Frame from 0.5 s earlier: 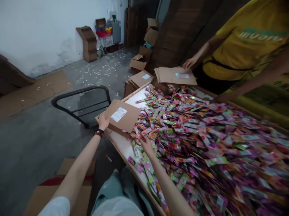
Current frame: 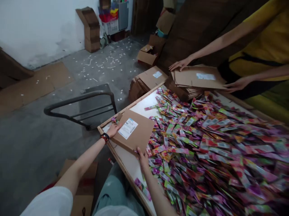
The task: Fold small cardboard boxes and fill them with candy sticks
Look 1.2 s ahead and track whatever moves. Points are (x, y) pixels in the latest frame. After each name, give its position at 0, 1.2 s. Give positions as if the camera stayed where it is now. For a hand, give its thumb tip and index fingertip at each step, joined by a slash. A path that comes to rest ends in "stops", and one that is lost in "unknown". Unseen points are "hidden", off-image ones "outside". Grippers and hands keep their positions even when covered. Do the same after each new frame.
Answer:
purple candy stick: (115, 121) (114, 109)
left hand: (122, 124)/(121, 127) (116, 109)/(118, 110)

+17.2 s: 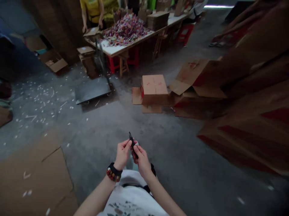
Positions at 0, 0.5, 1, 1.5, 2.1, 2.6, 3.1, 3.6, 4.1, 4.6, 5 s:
black utility knife: (133, 145) (139, 86) (161, 90) (159, 94) (154, 96) (159, 72) (157, 72) (162, 72) (157, 76) (164, 91) (163, 83)
left hand: (132, 140)/(135, 140) (134, 81)/(134, 86) (148, 84)/(148, 81) (152, 85)/(151, 80) (153, 81)/(152, 78) (152, 74)/(152, 74) (152, 74)/(152, 74) (152, 74)/(152, 74) (152, 73)/(152, 74) (154, 73)/(154, 73) (157, 81)/(158, 83)
right hand: (133, 145)/(132, 149) (139, 82)/(138, 86) (161, 89)/(159, 91) (159, 94)/(159, 95) (155, 94)/(154, 98) (159, 71)/(157, 72) (158, 71)/(157, 73) (161, 71)/(161, 73) (158, 76)/(157, 77) (164, 90)/(162, 94) (160, 83)/(163, 84)

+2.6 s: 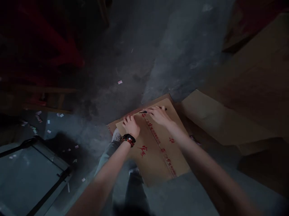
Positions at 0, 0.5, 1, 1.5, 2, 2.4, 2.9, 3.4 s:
black utility knife: (151, 110) (144, 106) (157, 108) (151, 126) outside (170, 131) (170, 133) (172, 133)
large carton with red printed tape: (154, 141) (158, 140) (158, 139) (154, 133) (156, 134) (151, 129) (151, 133) (151, 143)
left hand: (135, 124)/(133, 117) (134, 124)/(134, 118) (134, 121)/(134, 117) (133, 120)/(133, 116) (139, 120)/(137, 114) (157, 147)/(160, 143) (161, 147)/(159, 147) (146, 191)/(143, 183)
right hand: (150, 112)/(144, 111) (144, 107)/(144, 108) (156, 110)/(157, 110) (155, 131)/(152, 126) outside (164, 137)/(170, 133) stops

